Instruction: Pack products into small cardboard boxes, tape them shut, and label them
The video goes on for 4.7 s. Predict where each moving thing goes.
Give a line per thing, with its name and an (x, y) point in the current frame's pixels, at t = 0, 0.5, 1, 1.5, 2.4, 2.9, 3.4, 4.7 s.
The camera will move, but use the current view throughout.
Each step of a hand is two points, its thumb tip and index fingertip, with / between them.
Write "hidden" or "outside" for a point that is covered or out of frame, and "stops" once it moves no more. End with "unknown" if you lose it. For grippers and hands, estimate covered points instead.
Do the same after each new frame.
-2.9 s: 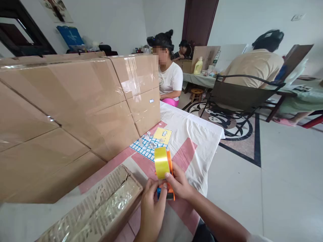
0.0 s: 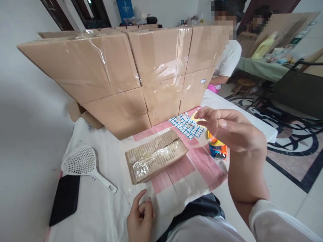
small cardboard box with printed text: (155, 155) (153, 157) (154, 164) (153, 161) stops
small blue-edged white label: hidden hidden hidden hidden (227, 120) (223, 143) (208, 134) (175, 151)
left hand: (150, 195)/(147, 190) (177, 169)/(169, 153) (176, 173)/(173, 161) (180, 175)/(185, 168) (198, 129)/(200, 134) unknown
right hand: (216, 122)/(213, 131) (169, 140)/(169, 142) (191, 111)/(191, 105) (202, 119)/(202, 119) (229, 119)/(230, 119) (225, 141)/(225, 142) (208, 136)/(209, 132) (179, 150)/(170, 146)

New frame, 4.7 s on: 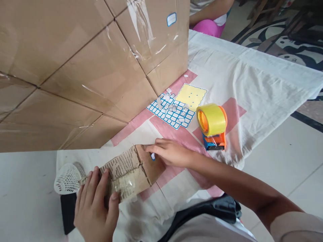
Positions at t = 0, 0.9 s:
right hand: (159, 151)/(144, 152) (155, 154)/(152, 156)

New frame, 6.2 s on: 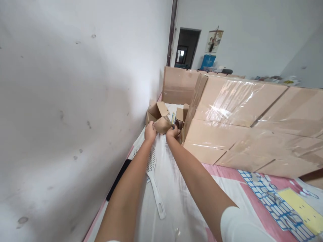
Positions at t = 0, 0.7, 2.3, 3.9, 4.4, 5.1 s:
small cardboard box with glossy taped flaps: (159, 118) (185, 131) outside outside outside outside
blue product packet: hidden (182, 141) outside outside outside hidden
left hand: (158, 124)/(156, 124) (141, 160)/(146, 143) unknown

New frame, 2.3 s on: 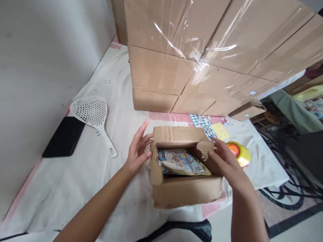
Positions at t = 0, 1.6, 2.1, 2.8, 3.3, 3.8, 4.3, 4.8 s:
small cardboard box with glossy taped flaps: (184, 167) (184, 169) (176, 182) (176, 155) (174, 156) (174, 157) (175, 154) (179, 162)
blue product packet: (181, 163) (187, 166) (177, 186) hidden hidden hidden hidden hidden
right hand: (209, 149)/(209, 137) (214, 158)/(208, 146) (199, 209)/(216, 180) (205, 163)/(217, 137) (207, 160)/(211, 134) (205, 160)/(195, 157) (204, 160)/(196, 157) (246, 158)/(264, 152)

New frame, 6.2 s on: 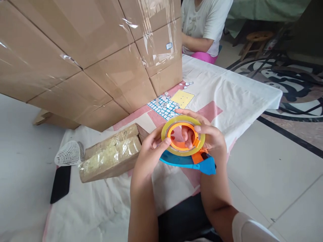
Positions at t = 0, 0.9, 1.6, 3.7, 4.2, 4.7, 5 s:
orange and blue tape dispenser with yellow tape: (185, 143) (177, 137) (171, 132) (172, 134) (170, 136) (173, 135) (174, 135)
left hand: (173, 138)/(172, 125) (157, 132)/(160, 127) (166, 147)/(166, 139) (173, 154)/(174, 152) (169, 154)/(171, 155) (170, 154)/(172, 156) (169, 152)/(172, 154)
right hand: (192, 128)/(176, 112) (179, 120)/(171, 119) (173, 115)/(167, 118) unknown

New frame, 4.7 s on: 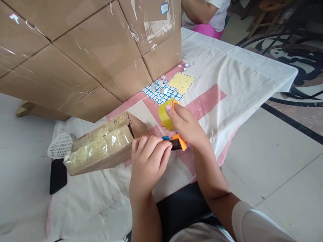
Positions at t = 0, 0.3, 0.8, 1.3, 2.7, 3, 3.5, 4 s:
orange and blue tape dispenser with yellow tape: (171, 124) (172, 123) (174, 123) (174, 125) (181, 126) (179, 123) (172, 116) (171, 113)
left hand: (167, 145)/(170, 147) (166, 143)/(170, 144) (177, 151)/(169, 136) (170, 148)/(171, 143) (175, 148)/(179, 144) (172, 141)/(173, 134) (173, 132)/(177, 132) (170, 132)/(171, 130)
right hand: (165, 103)/(177, 117) (166, 102)/(178, 117) (169, 102)/(178, 118) (169, 102)/(176, 119) (173, 101)/(179, 118) (179, 95)/(176, 116) (177, 98)/(172, 113) (174, 102)/(169, 114)

